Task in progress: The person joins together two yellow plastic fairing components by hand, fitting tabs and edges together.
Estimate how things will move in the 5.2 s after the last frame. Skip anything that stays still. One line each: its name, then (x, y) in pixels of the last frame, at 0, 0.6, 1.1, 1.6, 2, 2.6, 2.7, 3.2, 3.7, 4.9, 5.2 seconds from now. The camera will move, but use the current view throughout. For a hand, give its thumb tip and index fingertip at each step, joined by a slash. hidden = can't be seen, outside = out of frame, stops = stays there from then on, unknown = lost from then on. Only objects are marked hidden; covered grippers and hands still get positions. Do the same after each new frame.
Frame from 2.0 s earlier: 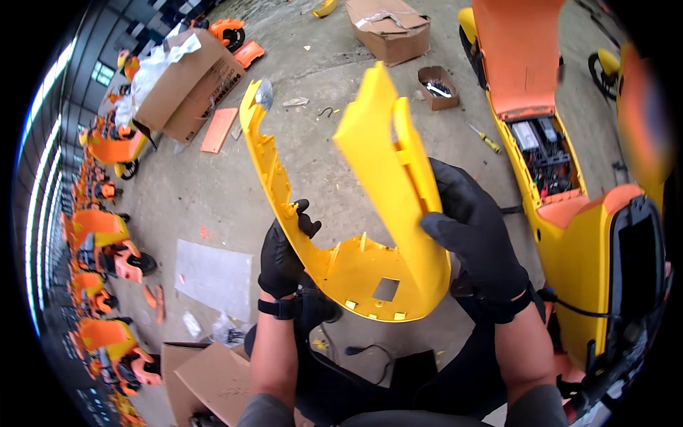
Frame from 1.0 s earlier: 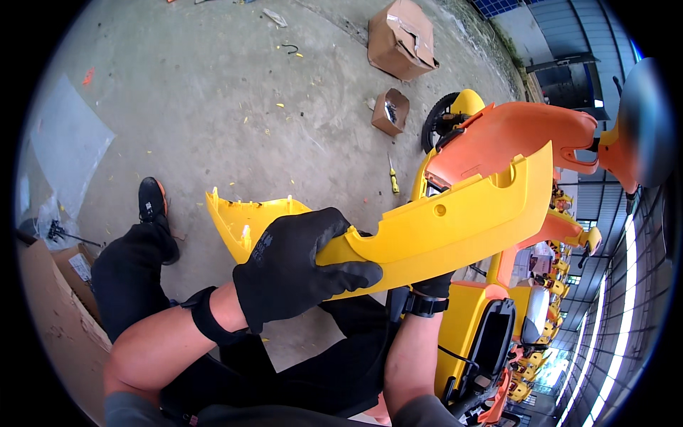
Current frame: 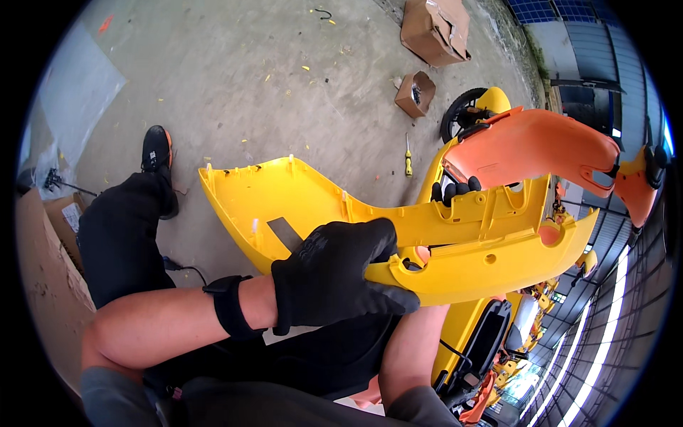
large U-shaped yellow fairing: (390, 256) (360, 191) (287, 173) (249, 122) (252, 98) (399, 173) (396, 174) (392, 185) (382, 180) (365, 190) (350, 177)
narrow yellow side panel: (480, 208) (484, 193) (447, 185) (446, 204) (461, 203) (450, 179) (454, 176) (457, 182) (446, 169) (413, 158) (384, 160)
left hand: (406, 311)/(387, 258) (376, 148)/(349, 110) (218, 80)/(234, 57) (206, 65)/(214, 54) (212, 55)/(221, 55) (376, 222)/(376, 187) (383, 226)/(379, 198) (388, 229)/(383, 206) (377, 225)/(376, 203) (367, 231)/(363, 217) (361, 188)/(357, 182)
right hand: (496, 225)/(477, 182) (494, 211)/(474, 177) (440, 229)/(410, 211) (411, 269)/(396, 234) (439, 260)/(412, 225) (450, 191)/(425, 177) (452, 192)/(430, 177) (429, 196)/(427, 171) (395, 212)/(419, 166) (382, 209)/(396, 170) (363, 229)/(386, 188)

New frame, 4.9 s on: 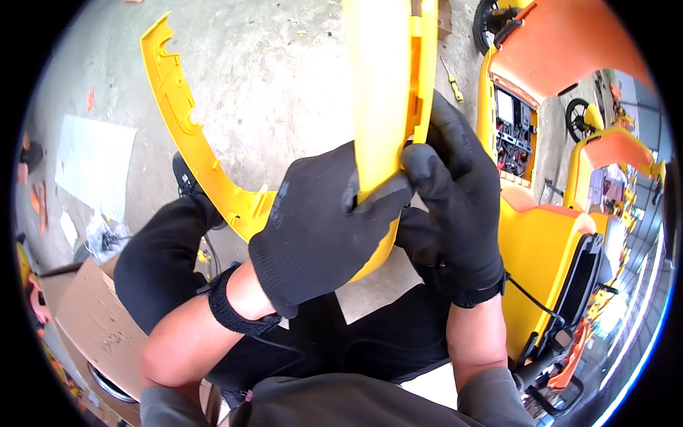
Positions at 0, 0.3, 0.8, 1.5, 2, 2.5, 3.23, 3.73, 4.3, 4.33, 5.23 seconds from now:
large U-shaped yellow fairing: (379, 133) (340, 125) (284, 151) (282, 159) (291, 164) (279, 170) (290, 171) (313, 160) (348, 169) (356, 166) (371, 167)
narrow yellow side panel: (427, 69) (386, 86) (349, 108) (348, 118) (354, 128) (363, 150) (368, 154) (390, 145) (403, 100) (407, 98) (429, 118)
left hand: (398, 188)/(391, 169) (352, 135)/(356, 127) (330, 236)/(340, 178) (336, 246)/(347, 168) (351, 241)/(357, 180) (345, 272)/(354, 200) (340, 274)/(350, 209) (360, 270)/(368, 212) (385, 246)/(381, 212) (388, 244)/(383, 213) (386, 209)/(375, 172)
right hand: (406, 153)/(414, 93) (391, 187)/(407, 121) (350, 207)/(394, 135) (367, 213)/(388, 138) (371, 219)/(388, 149) (364, 236)/(391, 158) (344, 226)/(390, 174) (366, 208)/(395, 173) (386, 173)/(410, 127) (386, 174)/(411, 123) (416, 157)/(419, 116)

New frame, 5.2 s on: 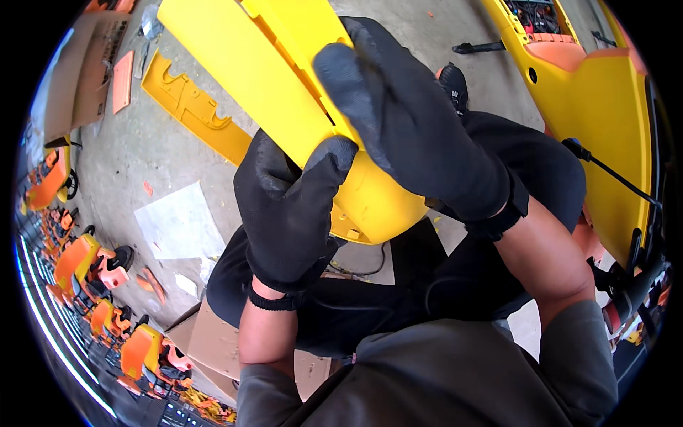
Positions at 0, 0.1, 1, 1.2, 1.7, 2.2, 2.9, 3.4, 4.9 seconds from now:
large U-shaped yellow fairing: (299, 117) (293, 120) (313, 139) (325, 138) (325, 133) (293, 89) (366, 91) (352, 98) (289, 96)
narrow yellow side panel: (315, 37) (311, 44) (306, 35) (311, 34) (312, 36) (317, 5) (378, 19) (369, 23) (309, 33)
left hand: (342, 145)/(326, 114) (327, 136)/(316, 108) (302, 135)/(273, 87) (306, 131)/(276, 81) (267, 95)/(295, 85) (330, 104)/(324, 78) (403, 129)/(390, 104) (391, 130)/(386, 115) (322, 120)/(336, 111)
right hand: (321, 82)/(317, 41) (315, 94)/(312, 25) (348, 87)/(336, 17) (349, 96)/(347, 15) (352, 87)/(340, 40) (351, 92)/(334, 32) (377, 31)/(380, 9) (363, 46)/(362, 11) (356, 134)/(321, 28)

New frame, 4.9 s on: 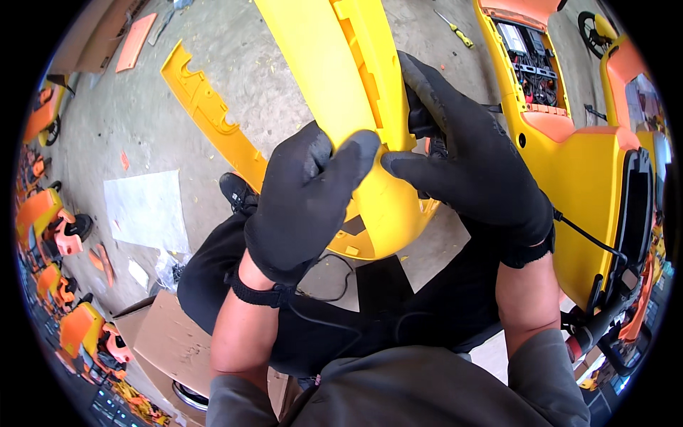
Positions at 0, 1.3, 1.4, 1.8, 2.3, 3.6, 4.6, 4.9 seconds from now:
large U-shaped yellow fairing: (341, 112) (333, 142) (337, 146) (357, 132) (384, 121) (380, 123) (390, 131) (386, 131)
narrow yellow side panel: (382, 64) (378, 87) (381, 83) (410, 71) (445, 89) (440, 85) (440, 109) (434, 106)
left hand: (369, 143)/(374, 138) (355, 194)/(360, 174) (358, 198)/(362, 173) (406, 203)/(374, 148) (397, 211)/(361, 167) (396, 212)/(365, 153) (391, 221)/(354, 161) (386, 211)/(349, 153)
right hand: (391, 163)/(392, 63) (384, 192)/(366, 111) (385, 191)/(368, 116) (389, 180)/(383, 109) (388, 197)/(401, 121) (395, 179)/(395, 107) (386, 200)/(391, 125) (379, 195)/(387, 120)

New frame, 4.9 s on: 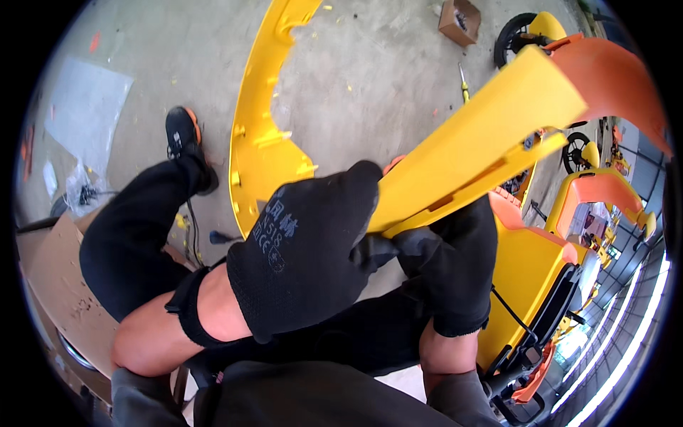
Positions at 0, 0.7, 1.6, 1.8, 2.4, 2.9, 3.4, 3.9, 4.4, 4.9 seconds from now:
large U-shaped yellow fairing: (427, 176) (454, 156) (450, 171) (440, 168) (421, 170) (428, 168) (419, 173) (431, 168) (403, 169) (400, 156)
narrow yellow side panel: (486, 184) (506, 194) (501, 205) (489, 200) (467, 197) (476, 192) (467, 184) (476, 181) (457, 185) (475, 148)
left hand: (384, 248)/(379, 176) (465, 237)/(447, 164) (442, 249)/(429, 170) (437, 248)/(427, 154) (421, 242)/(415, 159) (430, 241)/(413, 169) (422, 231)/(405, 167) (435, 221)/(428, 164) (385, 228)/(385, 187) (410, 212)/(395, 180)
right hand: (399, 236)/(424, 163) (483, 211)/(493, 155) (479, 235)/(479, 177) (478, 233)/(467, 179) (457, 220)/(450, 179) (452, 215)/(447, 177) (441, 192)/(438, 186) (497, 177)/(466, 140) (496, 173)/(472, 133) (429, 184)/(429, 152)

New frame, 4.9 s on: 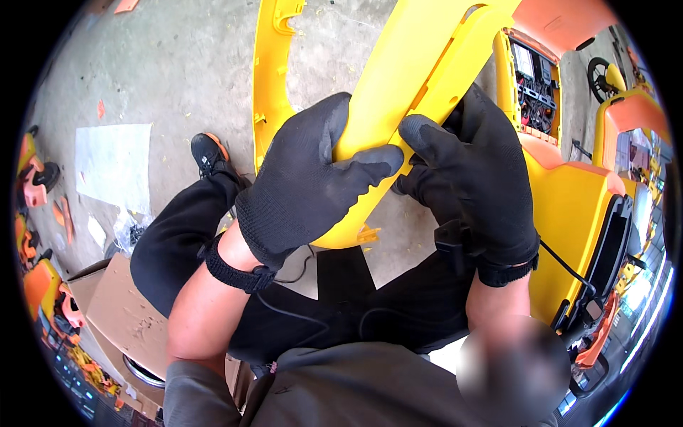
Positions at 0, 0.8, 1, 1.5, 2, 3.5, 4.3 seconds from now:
large U-shaped yellow fairing: (374, 107) (378, 118) (370, 116) (363, 118) (331, 97) (337, 204) (328, 144)
narrow yellow side panel: (450, 75) (450, 83) (438, 83) (437, 82) (390, 77) (335, 19) (391, 88)
left hand: (398, 160)/(381, 133) (389, 164)/(380, 123) (387, 162)/(378, 120) (390, 158)/(385, 124) (350, 124)/(353, 95) (322, 137)/(321, 106) (349, 175)/(353, 161)
right hand: (408, 125)/(407, 95) (393, 138)/(407, 90) (394, 123)/(404, 84) (393, 117)/(404, 74) (401, 141)/(402, 90) (349, 172)/(378, 138) (357, 190)/(363, 179)

